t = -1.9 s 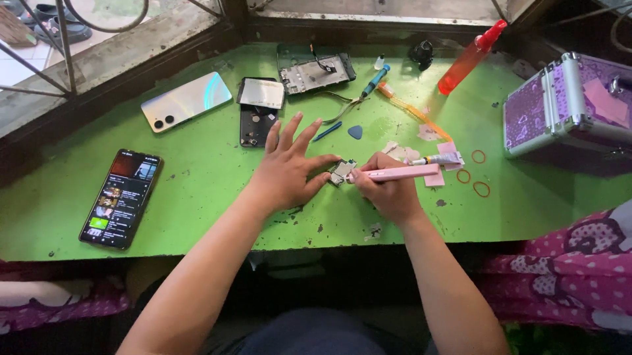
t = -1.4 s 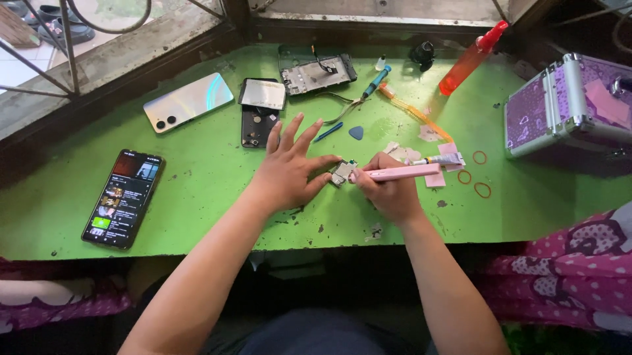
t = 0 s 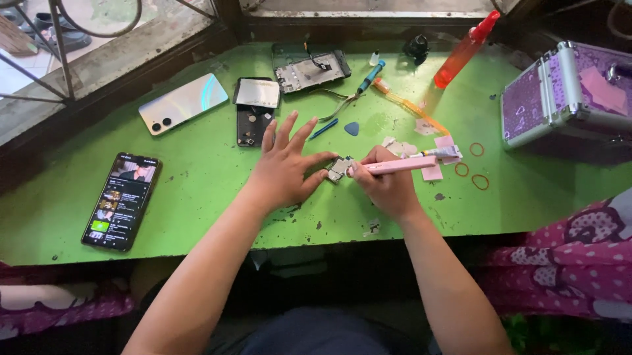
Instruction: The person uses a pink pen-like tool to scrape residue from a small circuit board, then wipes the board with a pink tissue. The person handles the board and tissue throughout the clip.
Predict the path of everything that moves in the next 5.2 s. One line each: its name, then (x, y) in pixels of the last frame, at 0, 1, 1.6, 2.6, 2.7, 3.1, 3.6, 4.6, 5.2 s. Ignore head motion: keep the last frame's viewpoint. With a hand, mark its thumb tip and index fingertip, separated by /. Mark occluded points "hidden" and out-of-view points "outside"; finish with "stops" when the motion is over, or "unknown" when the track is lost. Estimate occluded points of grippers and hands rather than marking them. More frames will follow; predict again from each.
pink pen-like tool: (395, 166) (365, 197) (325, 185) (322, 166) (327, 169) (389, 178) (395, 176) stops
small circuit board: (340, 169) (339, 161) (339, 161) (339, 161) (339, 161) (339, 161) (339, 161) (311, 173) (299, 173)
pink tissue: (432, 172) (432, 172) (432, 172) (432, 172) (432, 172) (432, 172) (431, 170) (335, 173) (304, 176)
left hand: (329, 175)/(331, 158) (350, 178)/(349, 172) (319, 155)/(316, 144) (331, 177)/(338, 156) (334, 186)/(331, 156) (298, 176)/(311, 162) (335, 187)/(312, 173) (304, 172)/(317, 168) (282, 166)/(312, 160)
right hand: (354, 164)/(362, 169) (329, 175)/(334, 170) (313, 190)/(332, 159) (329, 199)/(315, 176) (339, 198)/(323, 202) (400, 194)/(403, 186) (432, 176)/(443, 175) (339, 176)/(342, 174) (296, 206)/(296, 179)

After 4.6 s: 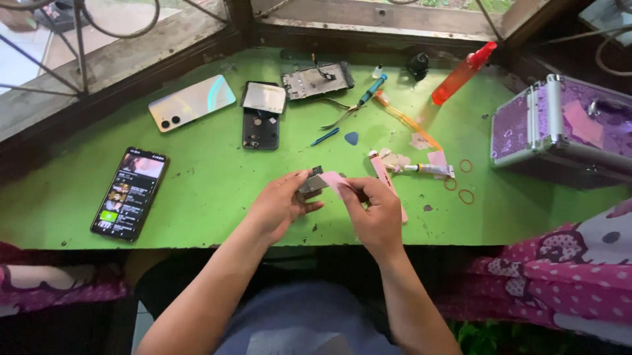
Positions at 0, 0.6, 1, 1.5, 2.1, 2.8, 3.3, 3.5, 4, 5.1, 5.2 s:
pink tissue: (334, 181) (302, 181) (310, 180) (305, 180) (302, 178) (313, 181) (319, 189) (317, 187) (318, 189) stops
left hand: (305, 177)/(317, 174) (284, 170)/(313, 166) (271, 161)/(322, 174) (269, 161)/(317, 175) (299, 170)/(318, 167) (303, 181)/(307, 161) (306, 184)/(318, 171) (311, 175)/(326, 183) (312, 181)/(325, 175) (313, 187)/(324, 171) (308, 192)/(319, 169)
right hand: (338, 186)/(340, 183) (296, 209)/(298, 184) (302, 219)/(311, 182) (305, 223)/(302, 185) (306, 207)/(299, 184) (322, 180)/(315, 180) (318, 184)/(320, 182) (317, 184)/(323, 185) (322, 184)/(326, 186) (327, 188)/(324, 176) (332, 186)/(328, 174)

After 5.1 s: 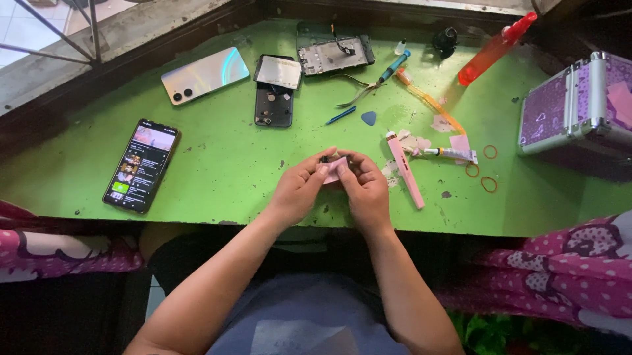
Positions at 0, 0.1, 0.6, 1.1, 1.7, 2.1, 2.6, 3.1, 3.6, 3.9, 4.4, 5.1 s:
left hand: (324, 166)/(337, 150) (319, 170)/(331, 147) (323, 159)/(332, 155) (325, 157)/(334, 155) (332, 165)/(333, 158) (329, 153)/(338, 164) (331, 165)/(331, 169) (332, 168)/(328, 169) (337, 162)/(330, 165) (324, 161)/(333, 156) (324, 159)/(335, 158) (326, 162)/(325, 169)
right hand: (339, 167)/(336, 154) (344, 165)/(341, 152) (338, 163)/(337, 152) (341, 166)/(337, 156) (347, 162)/(339, 159) (336, 170)/(334, 159) (338, 172)/(337, 153) (343, 170)/(339, 151) (343, 170)/(341, 149) (349, 168)/(346, 146) (345, 170)/(347, 146) (337, 174)/(340, 150)

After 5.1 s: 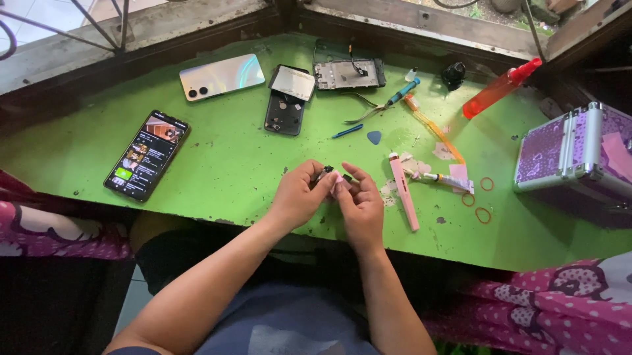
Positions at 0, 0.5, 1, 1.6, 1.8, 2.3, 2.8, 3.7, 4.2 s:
small circuit board: (333, 176) (327, 178) (335, 179) (334, 172) (334, 169) (321, 166) stops
pink tissue: (337, 182) (343, 187) (344, 183) (366, 169) (358, 171) (331, 164) (327, 166) (336, 163) (340, 167)
left hand: (329, 175)/(327, 181) (335, 178)/(321, 182) (328, 172)/(333, 180) (317, 162)/(327, 172) (317, 157)/(326, 168) (309, 153)/(326, 160) (307, 156)/(324, 151) (308, 159)/(323, 155) (312, 157)/(329, 153)
right hand: (338, 187)/(344, 166) (347, 185)/(340, 166) (355, 173)/(344, 172) (375, 164)/(370, 163) (368, 168)/(368, 165) (333, 168)/(332, 162) (304, 201)/(327, 163) (312, 194)/(334, 163) (318, 191)/(332, 162)

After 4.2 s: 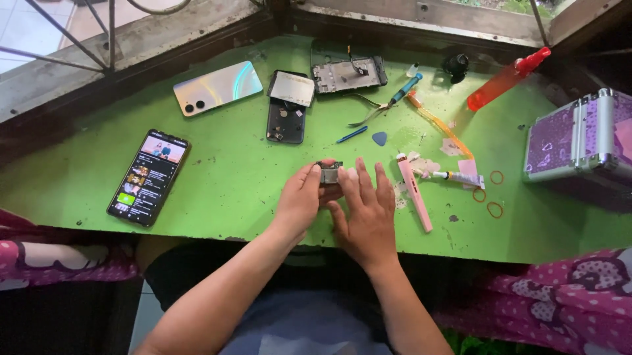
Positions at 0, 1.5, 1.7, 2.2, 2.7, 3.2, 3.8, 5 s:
small circuit board: (329, 173) (335, 185) (334, 182) (324, 173) (317, 172) (320, 165) (317, 168) (330, 170)
pink tissue: (349, 176) (350, 184) (365, 173) (335, 171) (326, 170) (310, 167) (324, 169) (323, 172)
left hand: (319, 167)/(335, 161) (317, 176)/(333, 164) (318, 175)/(334, 163) (312, 171)/(326, 159) (294, 159)/(317, 176) (285, 163)/(322, 161) (309, 168)/(321, 157) (314, 168)/(333, 163)
right hand: (329, 202)/(340, 171) (358, 201)/(348, 188) (374, 187)/(369, 177) (306, 215)/(331, 173) (295, 224)/(318, 169) (284, 236)/(303, 171) (289, 241)/(319, 173) (290, 231)/(309, 176)

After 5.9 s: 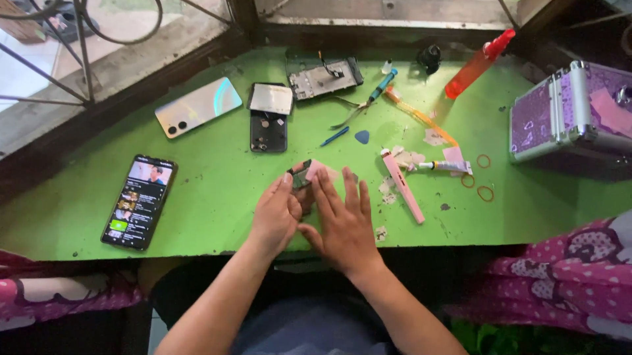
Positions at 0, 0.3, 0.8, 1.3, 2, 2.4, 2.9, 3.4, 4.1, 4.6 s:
small circuit board: (300, 175) (306, 183) (301, 192) (295, 199) (299, 194) (296, 198) (297, 203) (302, 200) (305, 191) hidden
pink tissue: (320, 172) (319, 181) (296, 209) (286, 235) (295, 213) (304, 190) (296, 186) (318, 186) (291, 197) (417, 164)
left hand: (292, 173)/(307, 163) (293, 179)/(312, 172) (272, 175)/(301, 162) (268, 175)/(301, 163) (257, 180)/(305, 165) (256, 179)/(305, 167) (261, 178)/(308, 170) (289, 175)/(314, 168) (271, 171)/(317, 166) (325, 189)/(335, 181)
right hand: (293, 228)/(312, 178) (321, 193)/(323, 189) (300, 216)/(297, 215) (292, 235)/(291, 238) (301, 220)/(301, 219) (311, 197)/(314, 204) (310, 196)/(304, 194) (317, 199)/(321, 198) (294, 212)/(292, 210) (430, 180)/(427, 177)

